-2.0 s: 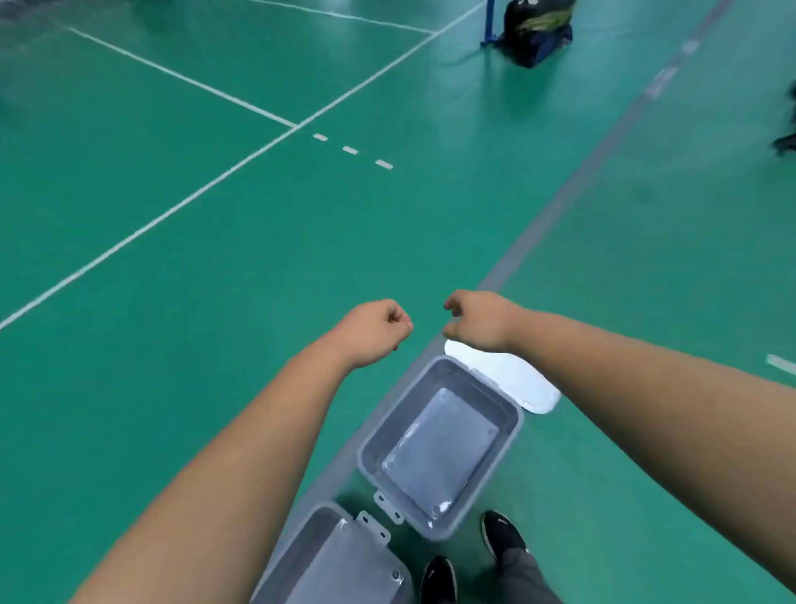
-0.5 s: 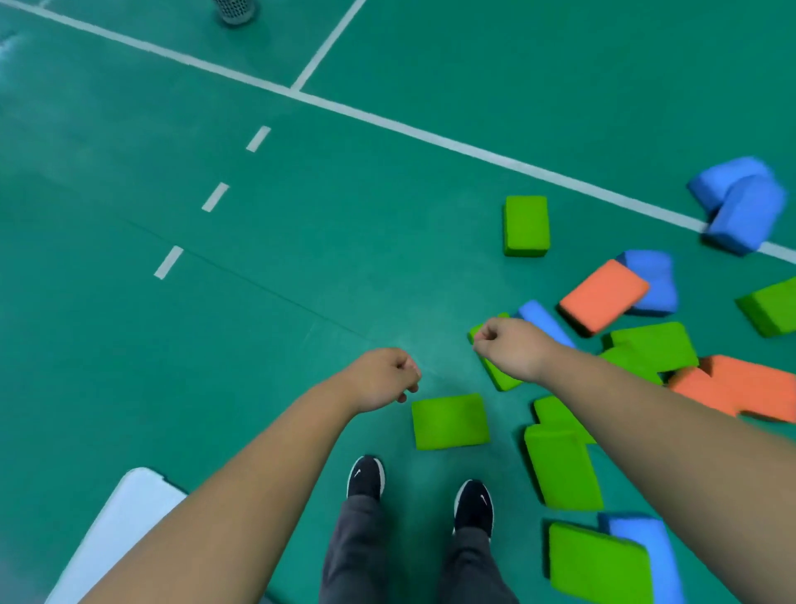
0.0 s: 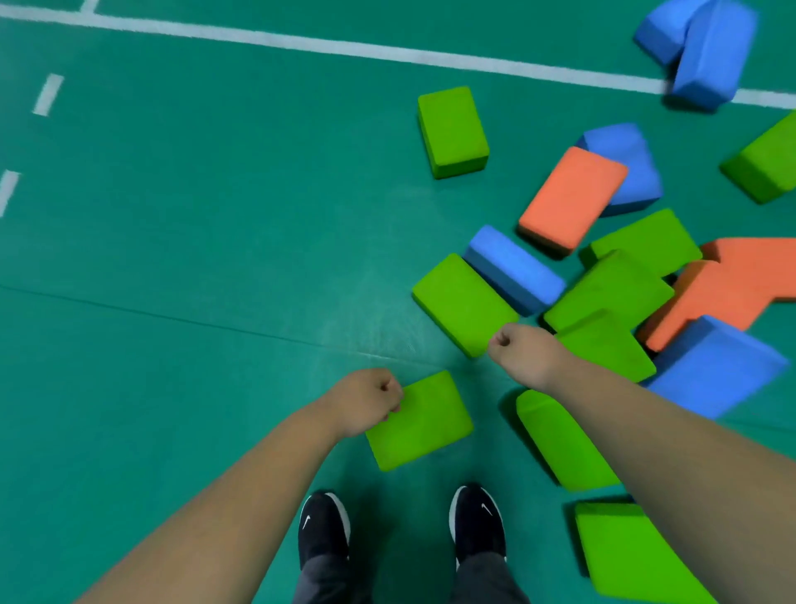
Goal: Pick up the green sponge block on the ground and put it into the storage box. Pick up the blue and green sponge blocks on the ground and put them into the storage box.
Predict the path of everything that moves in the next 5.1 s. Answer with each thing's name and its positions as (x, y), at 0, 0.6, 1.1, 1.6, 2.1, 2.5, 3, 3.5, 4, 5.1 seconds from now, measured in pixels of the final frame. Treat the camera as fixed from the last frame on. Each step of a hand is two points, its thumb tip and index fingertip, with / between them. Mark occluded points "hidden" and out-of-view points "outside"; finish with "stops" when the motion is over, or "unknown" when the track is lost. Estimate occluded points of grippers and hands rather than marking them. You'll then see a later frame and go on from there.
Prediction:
green sponge block: (420, 420) (421, 424) (417, 426) (357, 433) (181, 552) outside outside outside outside outside
green sponge block: (463, 303) (448, 309) (445, 313) (400, 328) (164, 417) outside outside outside outside outside
left hand: (393, 392)/(394, 404) (421, 418)/(400, 384) (417, 432)/(399, 390) (355, 453)/(339, 403) (143, 576)/(95, 577) outside outside outside outside (454, 336)/(438, 327)
right hand: (493, 349)/(497, 357) (468, 335)/(501, 309) (464, 340)/(502, 312) (421, 358)/(457, 321) (192, 448)/(227, 377) outside outside outside outside (559, 301)/(573, 274)

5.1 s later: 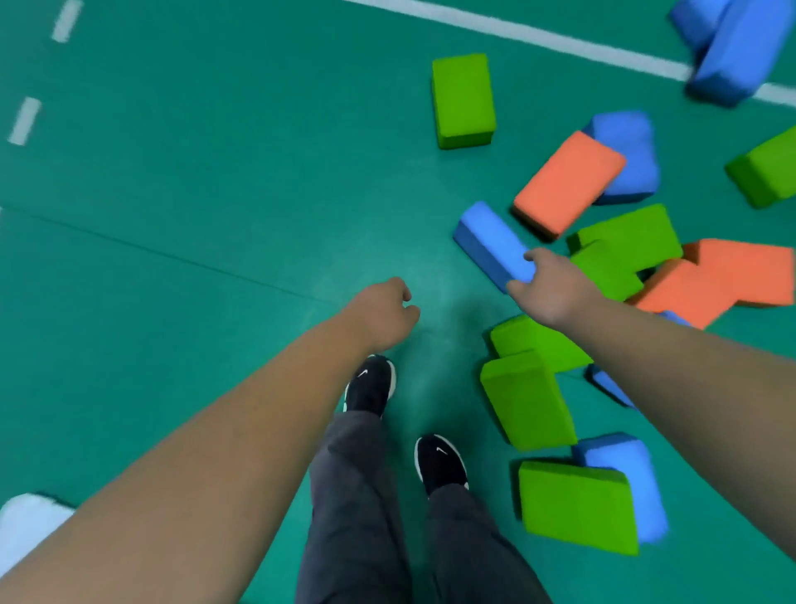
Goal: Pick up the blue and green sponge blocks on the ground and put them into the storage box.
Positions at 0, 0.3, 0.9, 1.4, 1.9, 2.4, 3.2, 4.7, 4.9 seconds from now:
blue sponge block: (494, 245) (494, 245) (494, 245) (477, 252) (477, 248) (423, 301) (182, 565) outside outside
green sponge block: (540, 341) (540, 341) (540, 341) (539, 333) (528, 334) (498, 308) (211, 465) outside outside
left hand: (413, 304)/(404, 295) (479, 290)/(472, 282) (499, 290)/(509, 281) (484, 277)/(514, 245) (484, 261)/(499, 246) (431, 325)/(405, 299) outside outside outside
right hand: (510, 283)/(530, 260) (581, 312)/(597, 302) (574, 344)/(602, 331) (556, 328)/(585, 320) (539, 320)/(577, 317) (493, 305)/(536, 278) (162, 525)/(176, 460) outside outside/(105, 602)

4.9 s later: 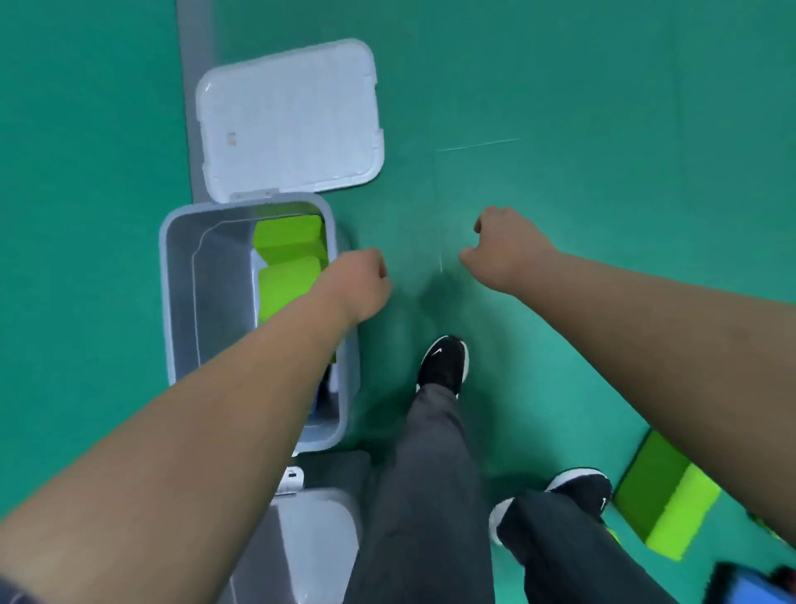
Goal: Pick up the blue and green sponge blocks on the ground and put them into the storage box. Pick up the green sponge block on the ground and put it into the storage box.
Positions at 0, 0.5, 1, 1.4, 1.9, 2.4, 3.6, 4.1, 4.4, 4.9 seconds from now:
green sponge block: (668, 494) (668, 494) (668, 494) (668, 494) (671, 490) (677, 491) (729, 350) (405, 263) (240, 292) (188, 366)
green sponge block: (603, 593) (603, 593) (603, 593) (603, 593) outside outside outside (504, 216) (322, 208) (199, 259)
left hand: (379, 279)/(379, 278) (698, 306)/(682, 299) outside (754, 568)/(754, 554) (649, 525)/(684, 527) (669, 519)/(690, 526) (719, 384)/(720, 328) (445, 236)/(407, 232) (242, 258)/(208, 257) (205, 377)/(174, 385)
right hand: (467, 250)/(484, 231) outside outside outside outside outside outside (492, 237)/(546, 194) (291, 231)/(336, 177) (189, 309)/(205, 246)

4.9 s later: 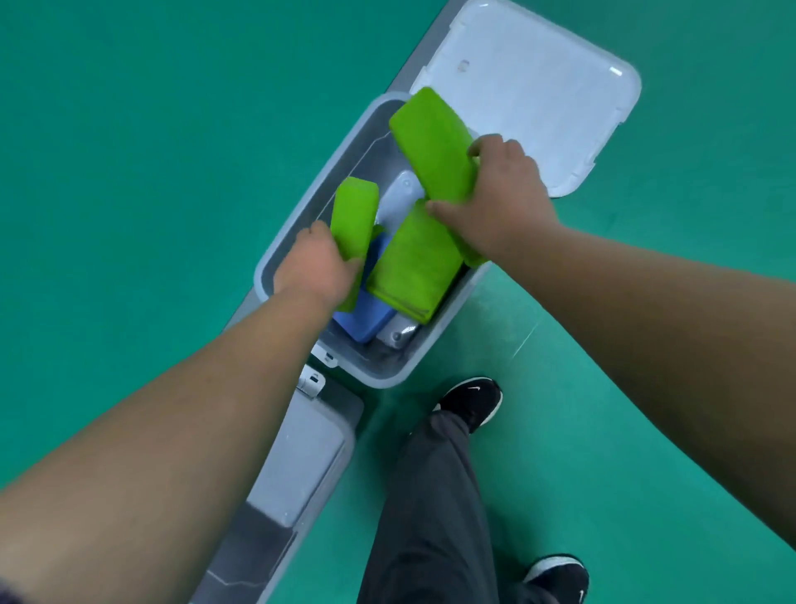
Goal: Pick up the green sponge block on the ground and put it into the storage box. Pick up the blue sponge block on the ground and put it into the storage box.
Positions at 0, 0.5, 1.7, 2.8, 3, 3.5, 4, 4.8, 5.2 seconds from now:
green sponge block: (352, 239) (349, 213) stops
green sponge block: (439, 162) (474, 215) stops
blue sponge block: outside outside outside outside outside outside outside (714, 407) (462, 206)
blue sponge block: outside outside outside outside outside outside outside (765, 489) (595, 260)
left hand: (358, 260)/(324, 244) (452, 287)/(446, 283) outside outside outside outside outside (748, 422)/(698, 354) (491, 205)/(422, 173)
right hand: (429, 204)/(477, 162) (547, 266)/(550, 268) outside outside outside outside outside outside (604, 211)/(664, 214)

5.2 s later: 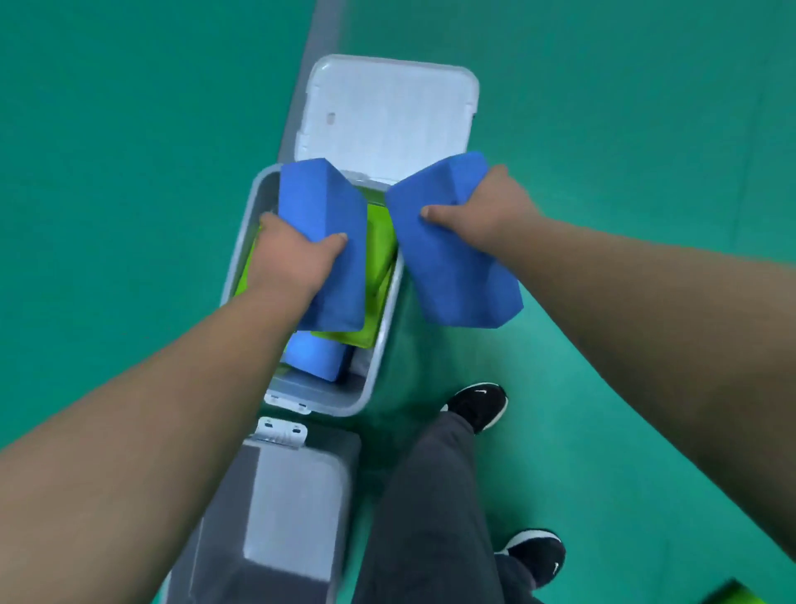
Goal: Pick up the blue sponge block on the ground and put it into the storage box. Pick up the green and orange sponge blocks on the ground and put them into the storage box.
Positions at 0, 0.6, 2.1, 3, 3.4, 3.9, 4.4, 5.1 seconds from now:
blue sponge block: (323, 244) (299, 364) hidden hidden hidden hidden hidden hidden
blue sponge block: (453, 242) (343, 293) hidden hidden hidden hidden hidden (313, 353)
green sponge block: outside outside outside outside outside outside outside (619, 459)
orange sponge block: outside outside outside outside outside outside outside (729, 513)
left hand: (344, 235)/(285, 230) (291, 332)/(270, 334) (790, 556)/(767, 539) outside outside outside outside (642, 497)/(665, 446)
right hand: (423, 208)/(481, 189) (361, 269)/(376, 280) outside outside outside outside outside (721, 507)/(764, 500)

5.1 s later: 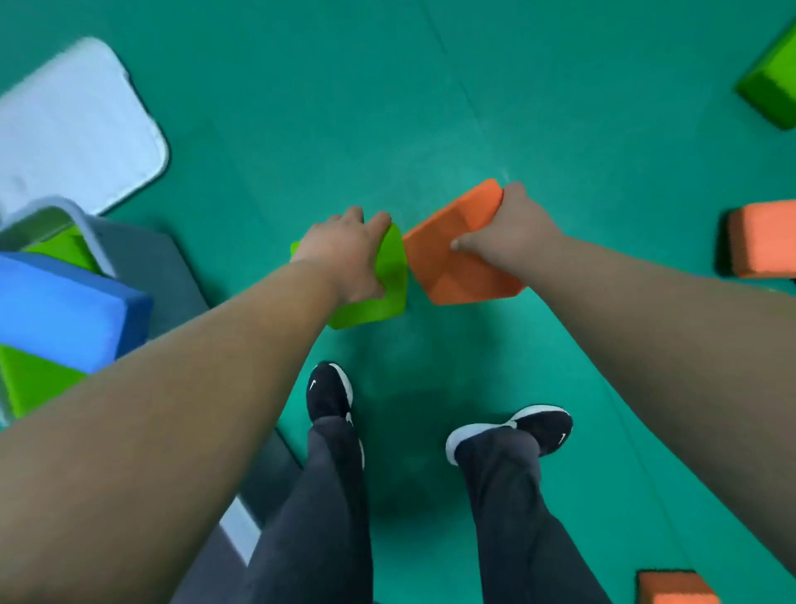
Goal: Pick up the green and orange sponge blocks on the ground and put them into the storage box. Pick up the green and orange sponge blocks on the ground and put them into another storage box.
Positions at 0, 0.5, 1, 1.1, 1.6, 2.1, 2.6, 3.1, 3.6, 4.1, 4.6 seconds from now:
green sponge block: (361, 276) (137, 283) outside outside outside outside outside outside hidden hidden hidden
orange sponge block: (461, 245) (177, 229) outside outside outside outside outside outside hidden hidden hidden
left hand: (383, 294)/(377, 232) (123, 290)/(79, 260) outside outside outside outside outside (35, 316)/(56, 301) (411, 159)/(426, 160) outside outside
right hand: (449, 246)/(496, 209) (167, 238)/(186, 189) outside outside outside outside outside (82, 283)/(96, 252) (518, 189)/(535, 179) outside outside

